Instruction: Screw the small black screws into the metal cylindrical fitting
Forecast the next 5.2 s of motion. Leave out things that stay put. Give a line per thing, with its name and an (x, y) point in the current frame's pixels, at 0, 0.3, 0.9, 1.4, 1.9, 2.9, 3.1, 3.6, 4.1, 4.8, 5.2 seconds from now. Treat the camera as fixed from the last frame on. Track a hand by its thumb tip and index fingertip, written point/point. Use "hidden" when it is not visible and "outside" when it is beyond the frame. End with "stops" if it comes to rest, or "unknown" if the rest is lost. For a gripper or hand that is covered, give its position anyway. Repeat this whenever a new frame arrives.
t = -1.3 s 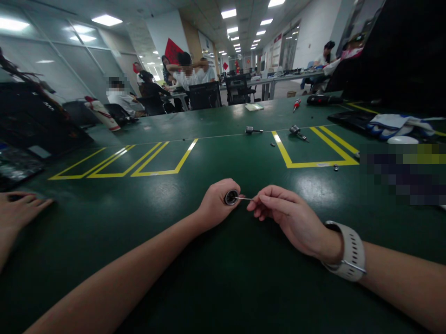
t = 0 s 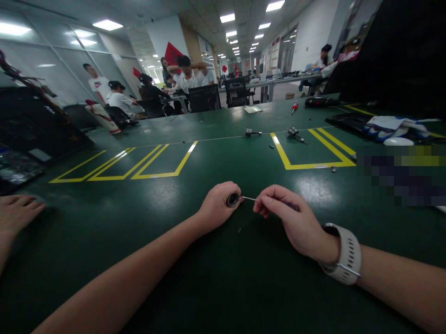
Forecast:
purple-handled screwdriver: (268, 201) (269, 212) (270, 213) (260, 199) (258, 202) (257, 198) (258, 198) (262, 202) (265, 198) (263, 207) (274, 205)
right hand: (263, 199)/(258, 207) (255, 209)/(251, 215) (257, 212)/(251, 218) (263, 194)/(260, 201) (261, 201)/(254, 209) (266, 192)/(262, 199) (264, 194)/(259, 201) (269, 193)/(267, 203) (269, 190)/(264, 201) (260, 202)/(252, 211) (265, 200)/(257, 211)

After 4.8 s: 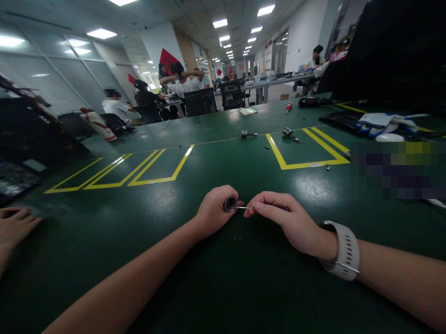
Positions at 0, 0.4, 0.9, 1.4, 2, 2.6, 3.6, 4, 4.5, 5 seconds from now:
metal cylindrical fitting: (230, 204) (229, 202) (229, 204) (229, 205) (228, 204) (231, 207) (213, 183) (213, 186) (218, 189) (235, 223)
purple-handled screwdriver: (256, 209) (267, 206) (260, 202) (261, 201) (260, 202) (256, 203) (250, 221) (242, 273) (318, 241) (298, 230)
left hand: (240, 203)/(234, 206) (237, 201)/(234, 205) (237, 201)/(233, 207) (236, 202)/(233, 208) (236, 201)/(233, 208) (236, 204)/(235, 209) (223, 184)/(218, 182) (225, 186)/(219, 183) (235, 194)/(227, 181) (239, 231)/(240, 209)
right hand: (253, 204)/(246, 214) (258, 202)/(250, 213) (261, 192)/(256, 202) (260, 193)/(256, 202) (259, 194)/(255, 203) (260, 194)/(256, 205) (242, 228)/(227, 216) (251, 288)/(232, 298) (295, 245)/(276, 231) (281, 220)/(292, 242)

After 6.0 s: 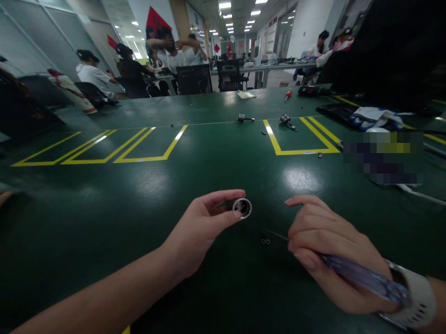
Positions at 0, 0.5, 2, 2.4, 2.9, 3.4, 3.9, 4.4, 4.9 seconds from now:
purple-handled screwdriver: (336, 263) (302, 212) (311, 279) (300, 276) (298, 288) (310, 280) (302, 209) (299, 275) (314, 285)
right hand: (294, 250)/(288, 259) (282, 207)/(288, 231) (280, 266)/(274, 262) (269, 255)/(264, 255) (270, 262)/(264, 259) (280, 267)/(271, 266) (280, 203)/(286, 227) (277, 256)/(279, 271) (277, 264)/(274, 259)

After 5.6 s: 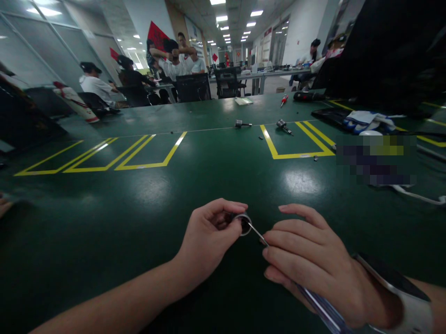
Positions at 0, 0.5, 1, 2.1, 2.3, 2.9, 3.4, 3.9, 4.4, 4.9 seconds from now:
metal cylindrical fitting: (242, 225) (237, 210) (239, 209) (244, 215) (241, 219) (239, 214) (217, 172) stops
purple-handled screwdriver: (300, 289) (302, 217) (294, 224) (289, 278) (285, 283) (293, 278) (269, 194) (255, 180) (251, 183) (249, 180)
left hand: (245, 220)/(248, 214) (239, 209)/(241, 198) (240, 208)/(241, 196) (248, 220)/(246, 204) (244, 221)/(245, 211) (242, 214)/(241, 205) (224, 180)/(222, 169) (227, 179)/(222, 174) (228, 178)/(222, 179) (232, 180)/(224, 180)
right hand: (269, 267)/(267, 265) (284, 214)/(287, 238) (272, 221)/(277, 241) (264, 263)/(256, 262) (261, 266)/(256, 266) (268, 265)/(258, 263) (251, 196)/(245, 199) (244, 181)/(243, 180) (240, 183)/(236, 183) (239, 182)/(235, 181)

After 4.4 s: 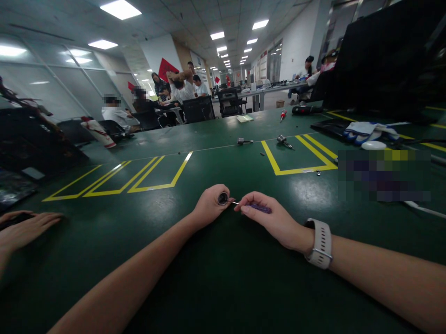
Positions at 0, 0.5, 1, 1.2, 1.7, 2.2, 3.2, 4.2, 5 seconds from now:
metal cylindrical fitting: (223, 198) (222, 198) (223, 199) (222, 201) (225, 203) (224, 205) (230, 210) stops
purple-handled screwdriver: (254, 207) (251, 205) (255, 206) (254, 205) (256, 208) (255, 208) (257, 211) (263, 209) (268, 213)
left hand: (232, 199)/(227, 201) (236, 202)/(228, 202) (236, 199)/(227, 202) (235, 202)/(228, 205) (236, 203)/(229, 207) (236, 209)/(230, 210) (235, 209)/(234, 212) (237, 210)/(236, 211) (239, 210)/(235, 211)
right hand: (243, 208)/(239, 207) (242, 207)/(237, 206) (245, 206)/(241, 208) (246, 206)/(242, 208) (246, 209)/(244, 212) (246, 209)/(243, 211) (248, 212)/(245, 216) (256, 206)/(253, 212) (257, 201)/(260, 218)

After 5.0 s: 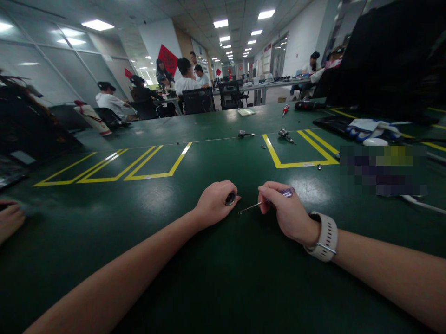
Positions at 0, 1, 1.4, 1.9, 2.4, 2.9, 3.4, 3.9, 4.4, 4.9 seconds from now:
purple-handled screwdriver: (269, 200) (272, 202) (271, 200) (276, 193) (265, 202) (263, 205) (257, 196) stops
left hand: (238, 199)/(234, 199) (240, 201)/(236, 201) (244, 207)/(236, 206) (247, 215)/(241, 210) (235, 197)/(230, 198) (236, 201)/(234, 203) (237, 197)/(231, 199) stops
right hand: (258, 188)/(261, 205) (261, 188)/(267, 207) (261, 186)/(265, 202) (270, 177)/(275, 193) (249, 199)/(246, 204) (247, 206)/(243, 211) (249, 195)/(245, 199) (254, 194)/(253, 199) (251, 196)/(247, 200) (254, 194)/(252, 199)

